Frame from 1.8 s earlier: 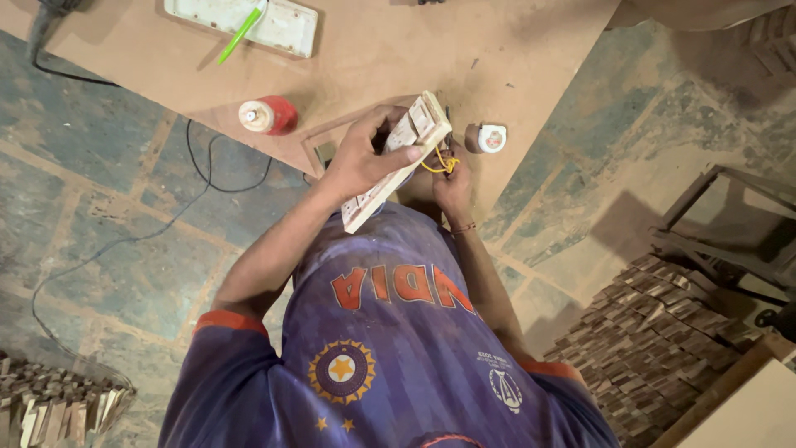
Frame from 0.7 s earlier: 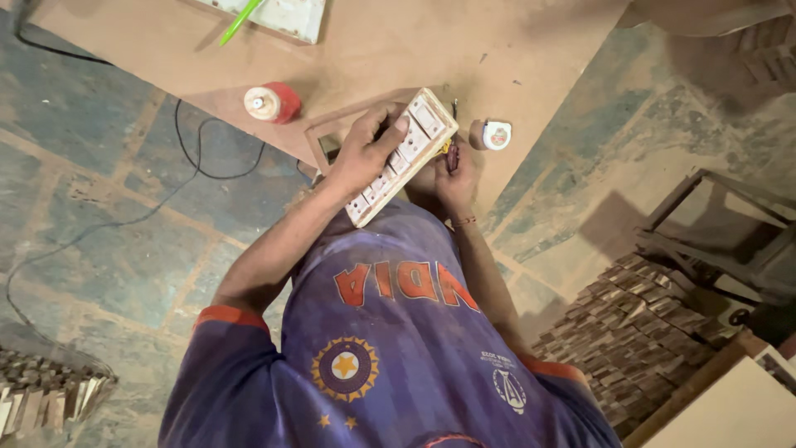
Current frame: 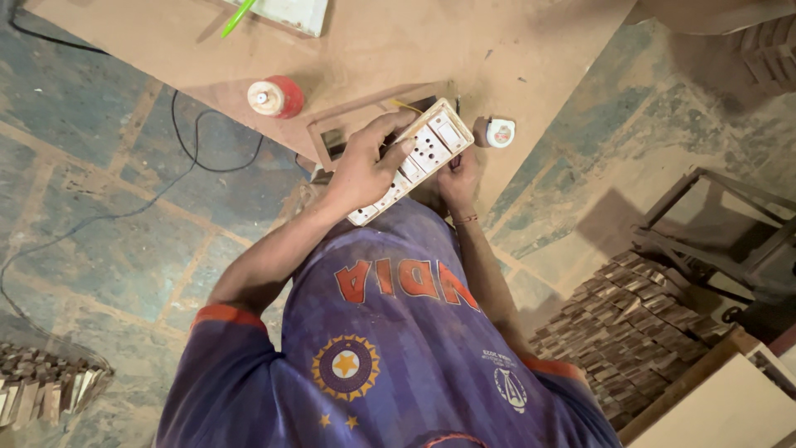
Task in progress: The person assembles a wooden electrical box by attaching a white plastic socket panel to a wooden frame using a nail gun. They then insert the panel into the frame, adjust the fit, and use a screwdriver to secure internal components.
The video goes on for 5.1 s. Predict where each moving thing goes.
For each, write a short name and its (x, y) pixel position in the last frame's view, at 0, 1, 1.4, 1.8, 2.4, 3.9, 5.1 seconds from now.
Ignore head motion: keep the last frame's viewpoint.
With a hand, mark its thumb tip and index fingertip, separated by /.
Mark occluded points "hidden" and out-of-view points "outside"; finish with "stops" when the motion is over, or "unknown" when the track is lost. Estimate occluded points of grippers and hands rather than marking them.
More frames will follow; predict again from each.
white plastic socket panel with yellow wires: (410, 162) (406, 167) (361, 181) (353, 172) (351, 162) (367, 157) (363, 153)
left hand: (410, 144)/(411, 116) (412, 147)/(408, 133) (351, 154)/(388, 155) (346, 146)/(363, 156) (359, 126)/(372, 137) (374, 117)/(399, 117) (346, 114)/(396, 140)

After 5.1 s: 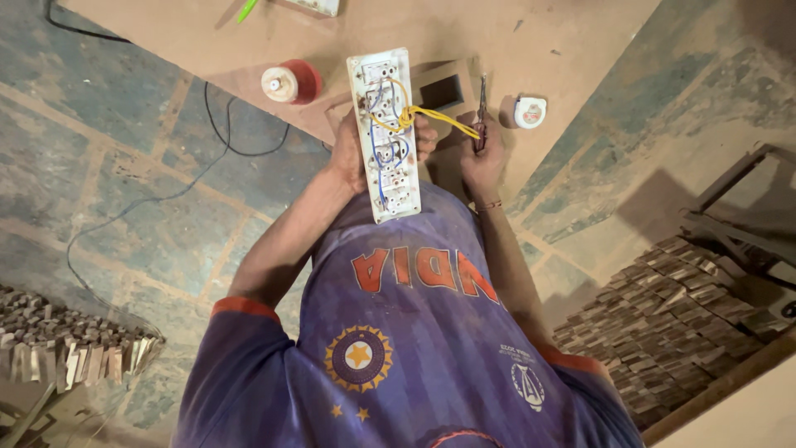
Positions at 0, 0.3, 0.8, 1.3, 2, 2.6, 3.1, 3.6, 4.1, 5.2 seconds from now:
white plastic socket panel with yellow wires: (386, 136) (390, 133) (390, 132) (390, 125) (373, 102) (361, 113) (382, 103) (405, 123) (422, 135) (429, 142)
screwdriver with dark red handle: (481, 117) (481, 118) (481, 117) (482, 116) (474, 117) (458, 110) (488, 129) (492, 151) (499, 136) (503, 139)
left hand: (368, 95)/(419, 121) (347, 85)/(425, 105) (343, 85)/(423, 95) (355, 90)/(418, 90) (420, 120)/(393, 62) (397, 130)/(374, 72) (425, 121)/(408, 62) (460, 133)/(452, 79) (478, 143)/(473, 89) (497, 153)/(513, 142)
right hand: (467, 132)/(479, 104) (465, 129)/(479, 105) (464, 127)/(478, 105) (464, 124)/(480, 102) (458, 130)/(471, 109) (447, 126)/(457, 100) (483, 149)/(487, 135) (500, 171)/(499, 154) (520, 162)/(520, 156) (507, 152)/(529, 158)

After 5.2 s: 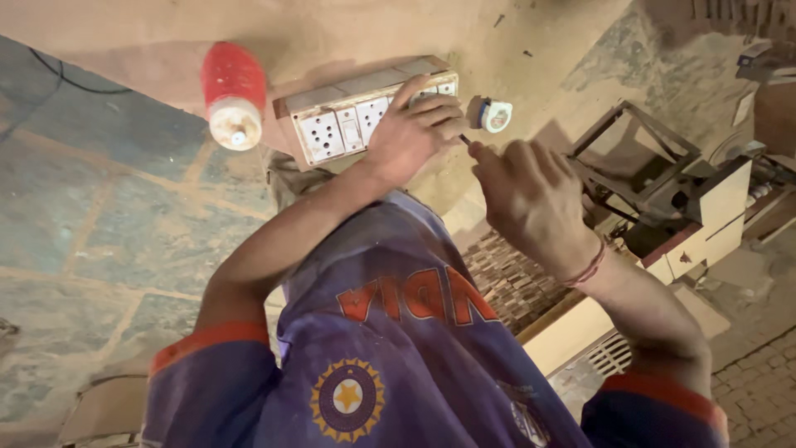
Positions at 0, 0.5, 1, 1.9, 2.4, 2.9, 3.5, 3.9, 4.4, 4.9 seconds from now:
white plastic socket panel with yellow wires: (374, 117) (367, 114) (367, 111) (365, 111) (366, 109) (364, 109) stops
screwdriver with dark red handle: (471, 146) (471, 145) (476, 143) (474, 142) (466, 146) (469, 145) (439, 137) (465, 145) stops
left hand: (446, 136)/(461, 126) (440, 141)/(456, 130) (440, 134)/(453, 129) (437, 129)/(447, 124) (442, 130)/(443, 124) (440, 128)/(442, 119) (431, 126)/(438, 111) (433, 128)/(442, 104) (425, 134)/(424, 82) (446, 139)/(451, 126)
right hand: (475, 161)/(495, 168) (477, 158)/(491, 163) (481, 159)/(482, 144) (490, 159)/(486, 142) (479, 168)/(493, 144) (468, 167)/(492, 152) (470, 172)/(494, 132) (459, 159)/(474, 148) (469, 162)/(491, 133) (477, 162)/(480, 145)

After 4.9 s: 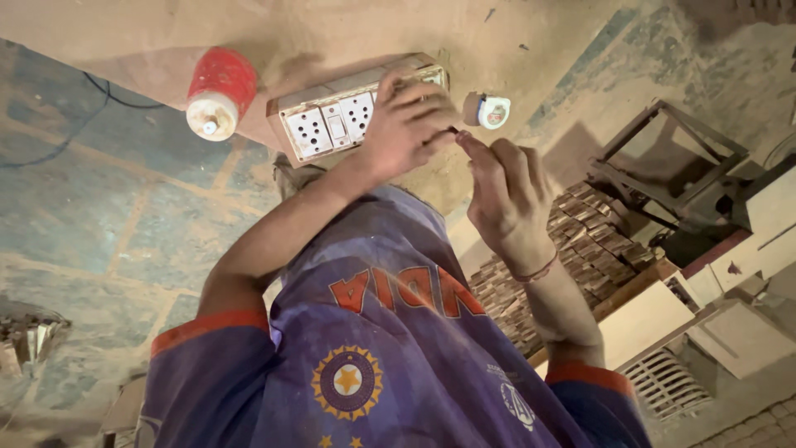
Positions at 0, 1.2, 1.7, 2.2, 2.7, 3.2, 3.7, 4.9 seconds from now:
screwdriver with dark red handle: (461, 137) (474, 133) (470, 136) (470, 138) (476, 143) (470, 135) (465, 132) (499, 141)
left hand: (450, 139)/(455, 126) (453, 129)/(451, 118) (452, 128)/(454, 114) (448, 129)/(451, 117) (450, 131)/(449, 111) (445, 126)/(444, 116) (445, 127)/(439, 111) (416, 125)/(421, 69)
right hand: (472, 157)/(474, 140) (475, 153)/(499, 130) (470, 144)/(491, 129) (470, 156)/(481, 140) (482, 142)/(491, 146) (480, 142)/(496, 126) (467, 139)/(477, 127) (474, 130)/(477, 135)

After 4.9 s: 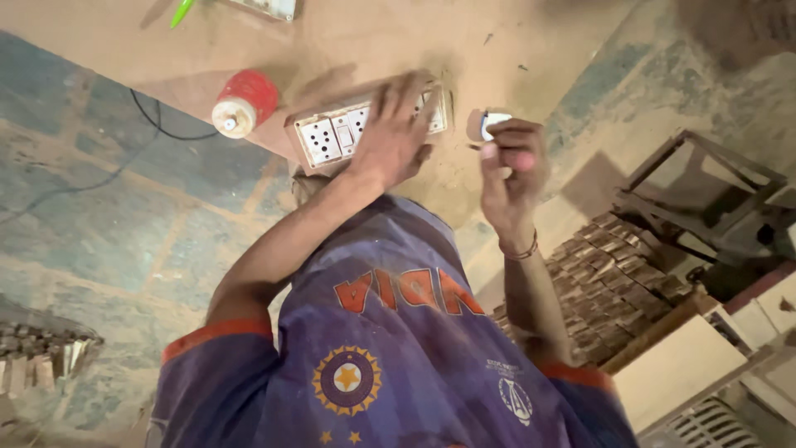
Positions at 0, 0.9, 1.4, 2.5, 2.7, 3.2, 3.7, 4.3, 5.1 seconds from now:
white plastic socket panel with yellow wires: (371, 124) (368, 102) (383, 147) (391, 175) (386, 171) (392, 170) (387, 161) (376, 159) (367, 151)
screwdriver with dark red handle: (504, 154) (440, 115) (451, 159) stops
left hand: (428, 146)/(431, 93) (339, 91)/(363, 25) (358, 115)/(355, 76) (377, 144)/(379, 120) (369, 137)/(369, 111) (389, 147)/(353, 65) (389, 140)/(396, 114) (381, 128)/(387, 98) (376, 113)/(375, 88)
right hand: (478, 144)/(482, 149) (432, 92)/(440, 90) (454, 132)/(464, 117) (409, 145)/(415, 138) (404, 146)/(417, 129) (386, 200)/(414, 170) (410, 170)/(408, 143) (410, 160)/(411, 134) (440, 118)/(443, 108)

